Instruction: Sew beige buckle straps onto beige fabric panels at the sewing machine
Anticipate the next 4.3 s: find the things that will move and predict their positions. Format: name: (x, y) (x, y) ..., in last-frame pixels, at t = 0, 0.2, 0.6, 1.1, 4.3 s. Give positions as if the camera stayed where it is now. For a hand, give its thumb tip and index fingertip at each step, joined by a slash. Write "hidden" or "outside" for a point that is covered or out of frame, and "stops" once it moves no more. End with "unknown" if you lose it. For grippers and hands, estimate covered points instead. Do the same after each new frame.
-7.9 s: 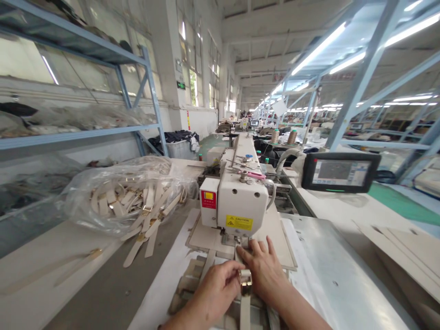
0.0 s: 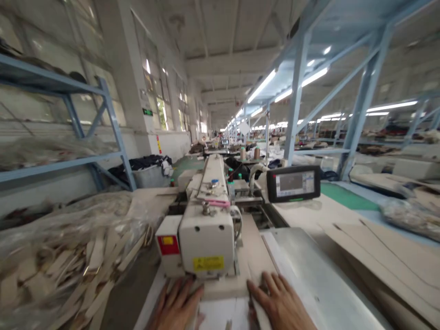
beige fabric panel with handle: (244, 261) (244, 274) (250, 269) (248, 269) (250, 273)
left hand: (194, 314)/(202, 291) (194, 327)/(199, 300) outside/(203, 302) (193, 328)/(198, 303) unknown
right hand: (259, 309)/(248, 285) (261, 319)/(253, 290) (266, 324)/(257, 295) (261, 318)/(250, 292) outside/(218, 311)

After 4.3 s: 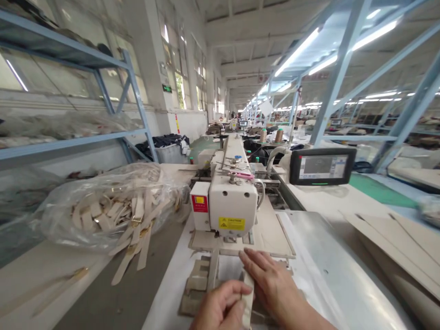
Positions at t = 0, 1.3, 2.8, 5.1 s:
beige fabric panel with handle: (416, 240) (416, 240) (416, 240) outside
right hand: (255, 278)/(236, 255) (246, 264)/(239, 248) (247, 264)/(236, 253) outside

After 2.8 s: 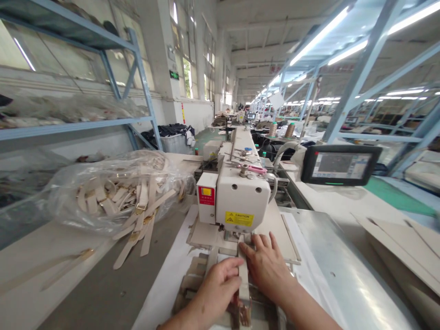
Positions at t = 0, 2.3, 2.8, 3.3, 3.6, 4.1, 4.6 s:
beige fabric panel with handle: (414, 244) outside (383, 292) (267, 249) (269, 232) (266, 225) (261, 226)
right hand: (251, 259)/(240, 247) outside (311, 322)/(292, 288) outside/(279, 300) (282, 297)/(270, 258) (274, 259)/(269, 238) (276, 264)/(278, 243)

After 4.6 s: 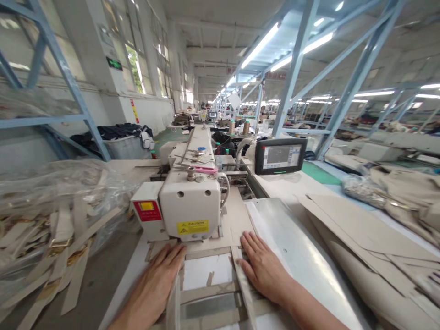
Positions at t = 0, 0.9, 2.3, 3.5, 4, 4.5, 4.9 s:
beige fabric panel with handle: (225, 225) (229, 229) (232, 228) (232, 228) (239, 226) (239, 224) (235, 224)
beige strap with gold buckle: (49, 290) (49, 290) (49, 290) (216, 300) (213, 295) (210, 301) (214, 296)
left hand: (168, 270)/(186, 250) (161, 288)/(182, 258) (129, 275)/(132, 276) (219, 279)/(222, 289) (214, 273)/(214, 281) (208, 272)/(212, 274) (199, 262)/(201, 244)
right hand: (240, 260)/(242, 237) (237, 262)/(232, 242) unknown

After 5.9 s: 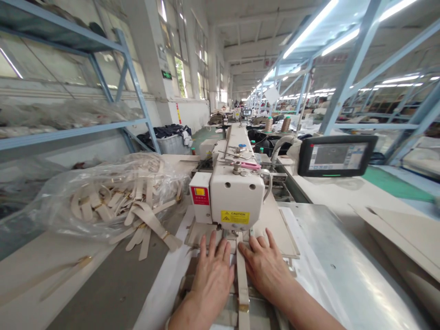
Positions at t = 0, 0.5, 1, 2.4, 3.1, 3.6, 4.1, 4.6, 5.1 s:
beige fabric panel with handle: (411, 234) (411, 234) (411, 234) outside outside (339, 235) (261, 239) (260, 234) (262, 222)
left hand: (229, 264)/(231, 244) (227, 270)/(230, 250) (213, 265)/(220, 249) unknown
right hand: (248, 256)/(241, 251) (247, 260)/(239, 255) (247, 262)/(236, 248) outside outside (292, 266)/(279, 255) (255, 292)/(239, 276) (316, 287)/(287, 260) (280, 264)/(273, 237)

